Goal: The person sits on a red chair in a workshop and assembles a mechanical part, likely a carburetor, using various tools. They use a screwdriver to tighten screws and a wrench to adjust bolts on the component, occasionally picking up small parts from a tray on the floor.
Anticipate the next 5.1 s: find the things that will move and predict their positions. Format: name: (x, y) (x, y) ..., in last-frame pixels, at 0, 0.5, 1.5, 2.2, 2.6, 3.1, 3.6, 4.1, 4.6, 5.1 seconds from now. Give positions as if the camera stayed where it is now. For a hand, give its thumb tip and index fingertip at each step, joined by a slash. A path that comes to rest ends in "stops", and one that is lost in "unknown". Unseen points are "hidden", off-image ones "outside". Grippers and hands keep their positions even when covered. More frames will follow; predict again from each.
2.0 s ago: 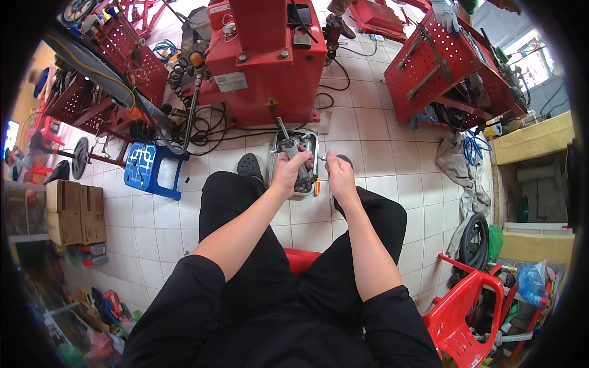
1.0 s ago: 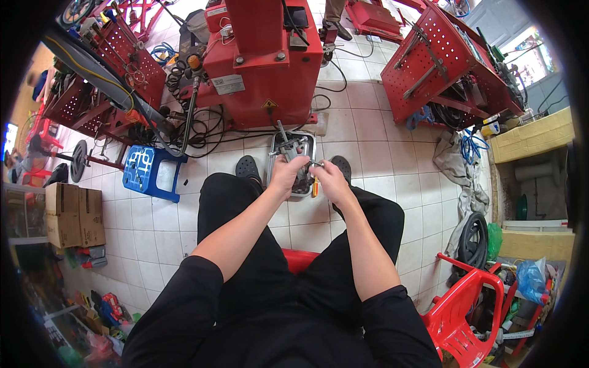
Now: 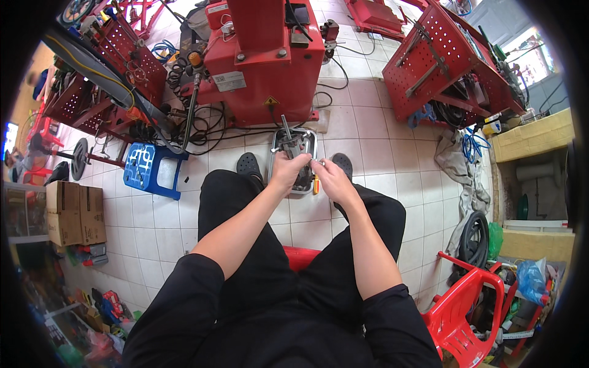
metal cylindrical puller assembly with threaded rod: (292, 149) (291, 149) (291, 148) (292, 149) (296, 150) (296, 154) (310, 160) (313, 162) (297, 155) (300, 155)
small silver bolt: (318, 161) (318, 162) (317, 161) (316, 160) (322, 153) (325, 153) (329, 166) (330, 160) (331, 153) (316, 160)
left hand: (309, 155)/(306, 152) (308, 155)/(305, 151) (308, 155)/(304, 149) (309, 155)/(305, 150) (313, 155)/(309, 151) (310, 158)/(308, 157) (323, 174)/(322, 160) (323, 175)/(310, 157) (314, 161)/(312, 160) (314, 163)/(313, 161)
right hand: (314, 166)/(316, 170) (311, 169)/(317, 173) (312, 167)/(316, 169) (319, 159)/(316, 163) (326, 155)/(323, 160) (333, 150)/(326, 160) (340, 155)/(332, 159) (333, 158)/(324, 162) (336, 155)/(329, 152) (318, 159)/(314, 164)

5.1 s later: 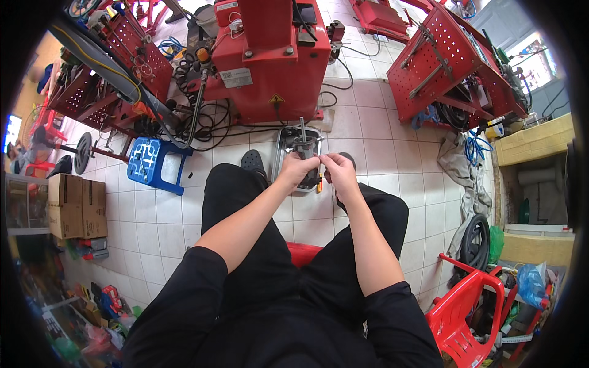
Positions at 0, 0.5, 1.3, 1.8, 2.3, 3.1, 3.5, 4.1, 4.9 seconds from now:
metal cylindrical puller assembly with threaded rod: (306, 151) (314, 155) (313, 154) (323, 146) (318, 156) (317, 156) (319, 157) (318, 157) (310, 154)
left hand: (319, 159)/(318, 158) (327, 169)/(324, 160) (326, 169)/(319, 167) (323, 155)/(320, 154) (318, 151)/(317, 152) (317, 154)/(319, 154) (320, 154)/(320, 155) (317, 153)/(317, 155) (309, 149)/(308, 154)
right hand: (323, 156)/(319, 160) (327, 152)/(322, 157) (321, 157)/(316, 155) (329, 149)/(327, 147) (326, 153)/(325, 153) (326, 153)/(326, 158) (328, 153)/(328, 157) (324, 154)/(321, 156) (317, 161)/(322, 154)

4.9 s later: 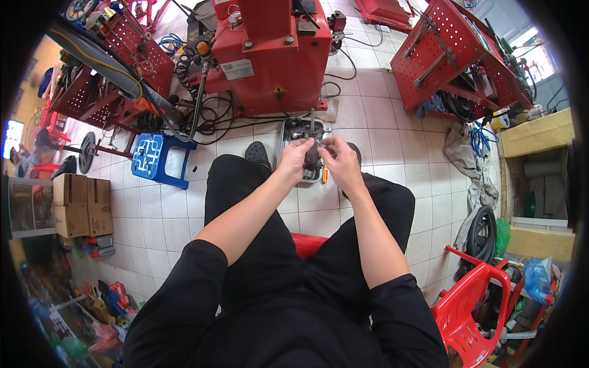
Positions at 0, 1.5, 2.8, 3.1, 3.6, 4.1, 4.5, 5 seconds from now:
metal cylindrical puller assembly with threaded rod: (313, 144) (317, 142) (317, 141) (321, 141) (322, 140) (325, 139) (325, 138) (320, 137)
left hand: (312, 138)/(312, 143) (317, 142)/(319, 147) (318, 143)/(318, 146) (320, 146)/(323, 150) (322, 145)/(323, 151) (322, 147)/(320, 151) (322, 146)/(320, 150) (318, 143)/(318, 147)
right hand: (321, 149)/(325, 143) (324, 143)/(326, 154) (322, 151)/(332, 149) (325, 153)/(335, 153) (329, 145)/(331, 160) (332, 141)/(329, 156) (329, 146)/(335, 153) (325, 145)/(333, 147)

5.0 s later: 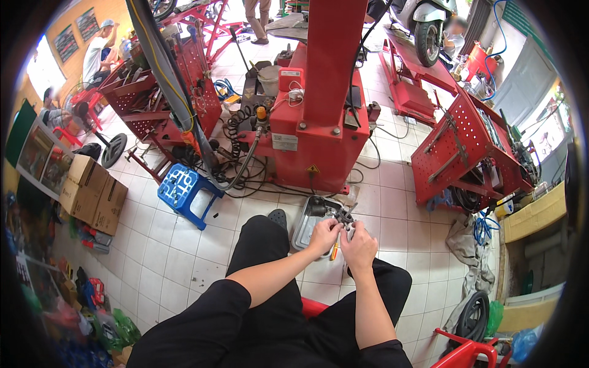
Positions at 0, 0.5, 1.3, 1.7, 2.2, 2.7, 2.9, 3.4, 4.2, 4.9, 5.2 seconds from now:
metal cylindrical puller assembly with threaded rod: (343, 219) (345, 218) (342, 265) (307, 322) (313, 339) (312, 331) (321, 349) outside (334, 333) (316, 363) (313, 361)
small silver bolt: hidden hidden (336, 315) outside outside outside outside outside outside outside outside
left hand: (341, 224)/(339, 227) (341, 224)/(339, 228) (333, 279)/(337, 273) (306, 332)/(308, 327) (302, 351)/(309, 342) (308, 346)/(306, 344) (317, 356)/(319, 362) outside (326, 346)/(326, 346) (310, 365)/outside (309, 363)/outside
right hand: (348, 228)/(354, 230) (346, 229)/(354, 231) (338, 321)/(345, 323) outside outside outside outside outside outside outside outside

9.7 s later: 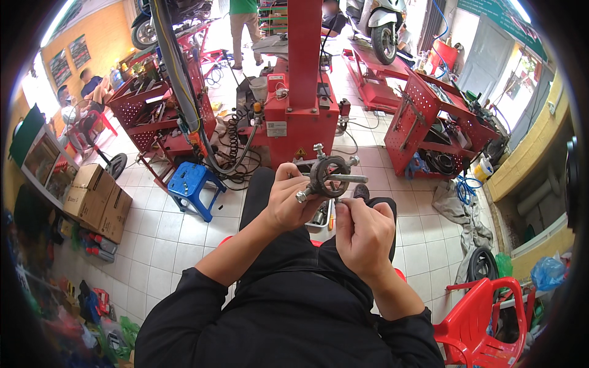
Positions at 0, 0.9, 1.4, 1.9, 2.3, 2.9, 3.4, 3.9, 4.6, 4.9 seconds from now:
metal cylindrical puller assembly with threaded rod: (328, 177) (328, 176) (329, 177) (331, 178) (327, 175) (331, 179) (325, 168) (322, 165) (329, 161) (327, 159)
small silver bolt: (337, 201) (338, 201) (339, 200) (339, 201) (336, 198) (337, 201) (336, 193) (333, 189) (338, 174) (337, 171)
left hand: (328, 193)/(327, 189) (327, 192)/(326, 188) (329, 192)/(328, 186) (328, 194)/(327, 190) (326, 192)/(323, 190) (330, 195)/(328, 191) (326, 188)/(324, 183) (324, 186)/(322, 179) (327, 183)/(331, 175) (327, 181)/(332, 170)
right hand: (333, 210)/(344, 206) (335, 208)/(345, 202) (335, 208)/(346, 205) (334, 207)/(345, 211) (331, 207)/(338, 207) (338, 204)/(329, 211) (337, 213)/(342, 194) (332, 210)/(341, 186) (333, 206)/(344, 176) (336, 200)/(343, 175)

